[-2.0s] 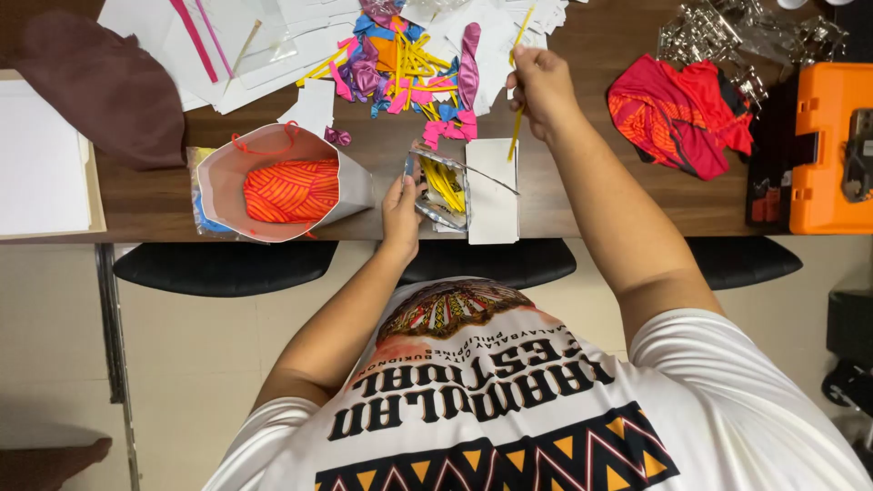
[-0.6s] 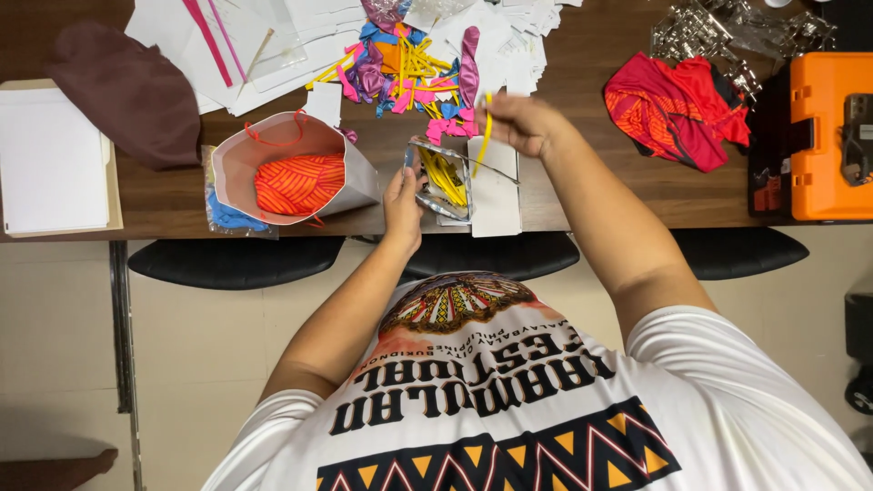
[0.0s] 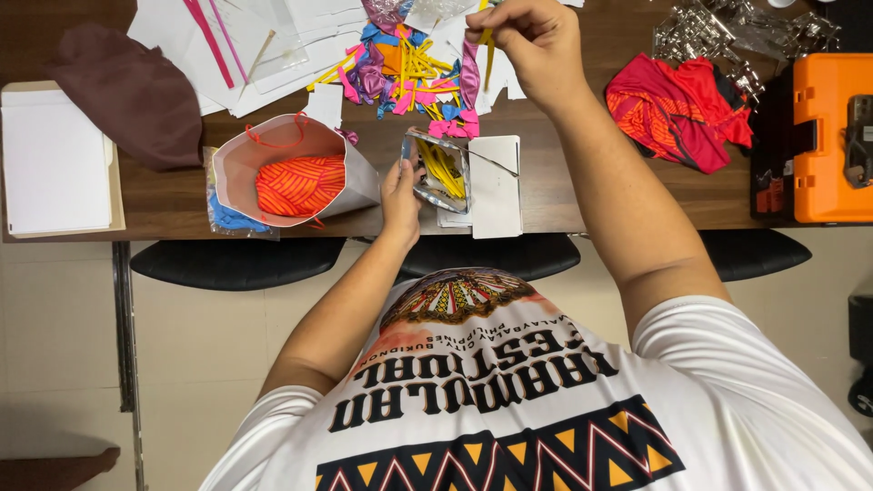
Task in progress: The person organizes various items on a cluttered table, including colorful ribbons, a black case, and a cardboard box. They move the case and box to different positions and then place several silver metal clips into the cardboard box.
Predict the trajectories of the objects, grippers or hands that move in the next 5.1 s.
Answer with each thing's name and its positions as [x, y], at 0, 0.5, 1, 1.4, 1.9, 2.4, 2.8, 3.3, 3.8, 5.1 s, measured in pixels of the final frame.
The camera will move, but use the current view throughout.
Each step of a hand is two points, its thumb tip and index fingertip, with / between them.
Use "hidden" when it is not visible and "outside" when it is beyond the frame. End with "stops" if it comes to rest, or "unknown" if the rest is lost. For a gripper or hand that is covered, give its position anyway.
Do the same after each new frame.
silver and gold foil pouch: [438, 172] [438, 174] [436, 173] [427, 159] [421, 146] [431, 153] [426, 165] [426, 186] [428, 195] [413, 205]
long yellow balloon: [488, 48] [471, 64] [455, 81] [440, 106] [429, 132] [426, 142] hidden hidden hidden hidden
long yellow balloon: hidden hidden hidden hidden hidden hidden hidden hidden [420, 79] [443, 104]
left hand: [405, 163]/[414, 151] [405, 165]/[412, 152] [403, 166]/[410, 155] [393, 151]/[400, 137] [387, 139]/[396, 125] [401, 137]/[414, 128] [392, 157]/[402, 146] [395, 183]/[403, 173] [399, 190]/[407, 180] [381, 194]/[392, 182]
right hand: [494, 28]/[488, 22] [481, 37]/[476, 31] [472, 46]/[464, 40] [463, 51]/[449, 45] [435, 105]/[429, 95] [422, 131]/[410, 115] [465, 88]/[460, 78] [446, 92]/[439, 89] [434, 81]/[440, 77] [449, 120]/[448, 90]

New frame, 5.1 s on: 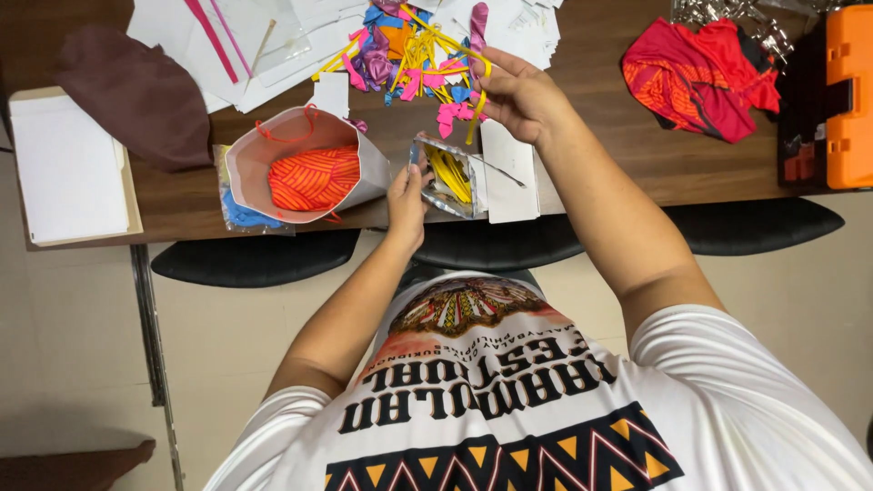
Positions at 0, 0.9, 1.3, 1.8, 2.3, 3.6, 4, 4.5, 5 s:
silver and gold foil pouch: [446, 177] [439, 165] [432, 163] [432, 160] [433, 157] [423, 159] [409, 156] [406, 150] [416, 158]
long yellow balloon: [479, 65] [473, 68] [463, 67] [467, 82] [460, 82] [412, 149] hidden hidden hidden
long yellow balloon: hidden hidden hidden hidden hidden hidden hidden [399, 45] [420, 32]
left hand: [414, 167]/[423, 156] [403, 161]/[410, 147] [398, 161]/[403, 147] [398, 157]/[406, 142] [398, 153]/[404, 138] [400, 149]/[403, 136] [377, 154]/[384, 143] [379, 154]/[381, 137] [387, 160]/[390, 144]
right hand: [486, 82]/[482, 51] [483, 17]/[482, 10] [469, 29]/[467, 20] [477, 39]/[459, 37] [473, 43]/[461, 29] [413, 146]/[404, 127] [434, 47]/[430, 39] [406, 68]/[401, 51] [425, 41]/[431, 13]

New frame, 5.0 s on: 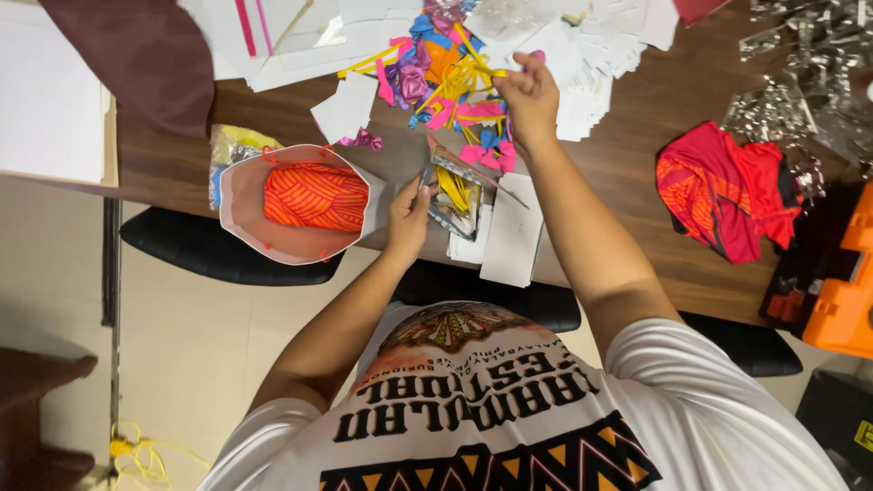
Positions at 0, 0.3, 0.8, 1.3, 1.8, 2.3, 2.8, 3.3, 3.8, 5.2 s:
silver and gold foil pouch: [454, 194] [474, 236] [496, 269] [522, 275] [528, 268] [517, 261] [514, 258] [518, 274] [504, 258] [357, 383]
long yellow balloon: [494, 75] [517, 156] [545, 163] [608, 151] [597, 173] [569, 173] [521, 226] [497, 215] hidden hidden
left hand: [426, 188]/[432, 172] [441, 205]/[448, 188] [449, 205]/[458, 187] [461, 204]/[468, 185] [465, 197]/[472, 177] [458, 188]/[465, 170] [459, 186]/[465, 170] [467, 191]/[469, 172] [450, 187]/[438, 158] [286, 221]/[287, 209]
right hand: [496, 84]/[510, 60] [529, 139]/[520, 141] [556, 152]/[544, 161] [624, 128]/[624, 116] [615, 138]/[618, 127] [587, 156]/[584, 146] [540, 201]/[542, 192] [513, 212]/[506, 199] [538, 242]/[580, 204] [437, 250]/[436, 215]

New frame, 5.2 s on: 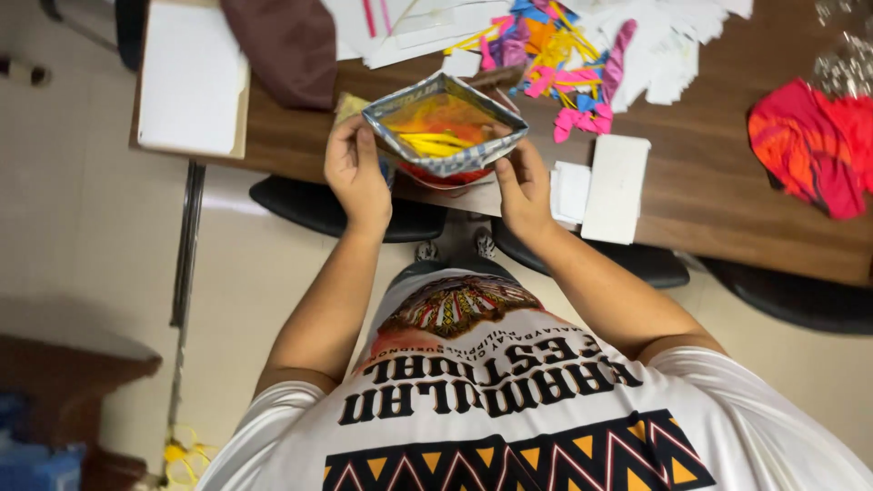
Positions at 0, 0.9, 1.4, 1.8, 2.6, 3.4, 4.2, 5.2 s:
silver and gold foil pouch: [445, 127] [284, 70] [305, 68] [267, 78] [267, 78] [267, 78] hidden hidden
left hand: [365, 130]/[366, 119] [295, 105]/[290, 81] [322, 127]/[312, 98] [318, 142]/[320, 123] [474, 235]/[488, 226] [531, 242]/[543, 239] [655, 240]/[668, 233] [702, 207]/[702, 191]
right hand: [498, 160]/[497, 131] [369, 107]/[367, 99] [382, 112]/[383, 97] [379, 129]/[382, 122] [538, 252]/[534, 242] [583, 303]/[579, 291] [769, 256]/[778, 249] [806, 225]/[840, 212]

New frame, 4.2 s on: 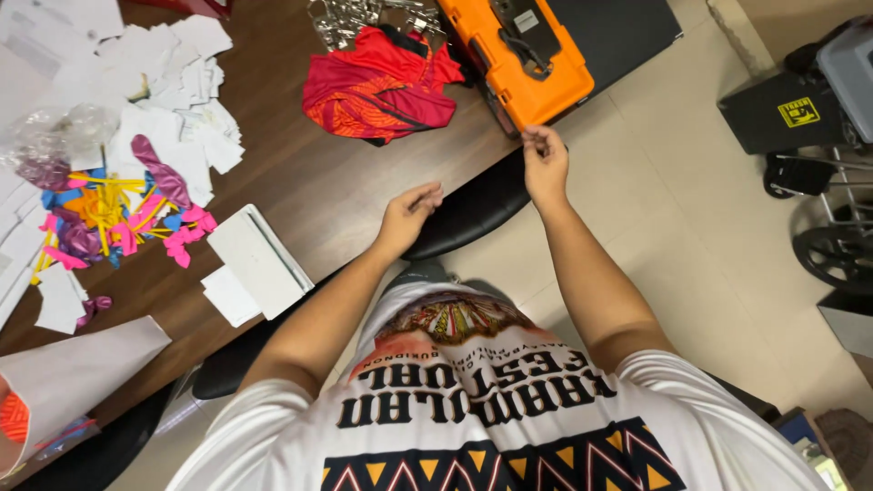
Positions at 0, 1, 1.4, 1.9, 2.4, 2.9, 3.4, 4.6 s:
black lever arch binder: hidden hidden hidden outside outside outside outside [299, 62]
left hand: [430, 201]/[437, 185] [453, 136]/[447, 118] [341, 74]/[329, 47] outside outside outside [234, 37]/[232, 13] [272, 159]/[290, 140]
right hand: [526, 139]/[526, 128] [534, 87]/[548, 56] [419, 22]/outside outside outside outside outside [407, 154]/[403, 156]

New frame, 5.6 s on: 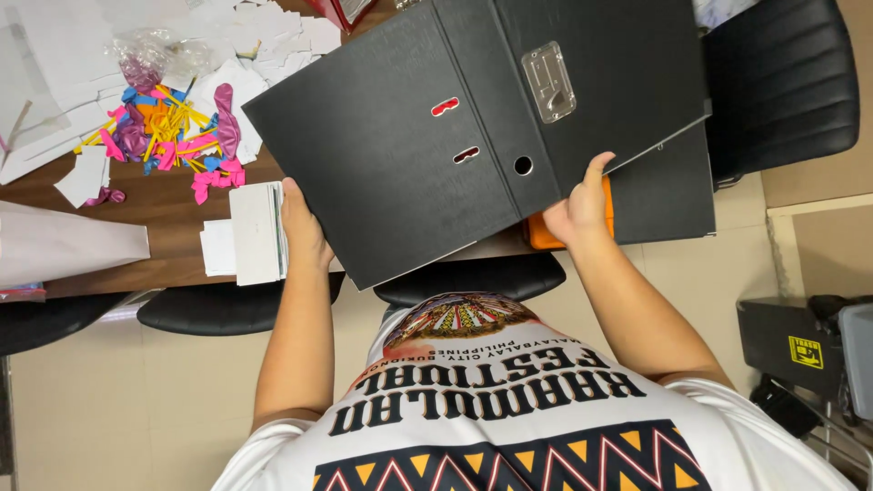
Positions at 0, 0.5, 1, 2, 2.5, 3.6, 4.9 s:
black lever arch binder: [488, 116] [498, 117] [552, 136] [708, 165] [670, 159] [608, 143] [604, 147]
left hand: [286, 180]/[314, 166] [318, 159]/[284, 119] [445, 105]/[449, 122] [603, 171]/[604, 185] [584, 170]/[579, 192] [550, 176]/[527, 170] [540, 186]/[514, 190]
right hand: [611, 151]/[563, 137] [629, 144]/[595, 122] [694, 125]/[671, 102] [778, 153]/[787, 129] [722, 156]/[724, 137] [639, 147]/[645, 121] [647, 168]/[649, 150]

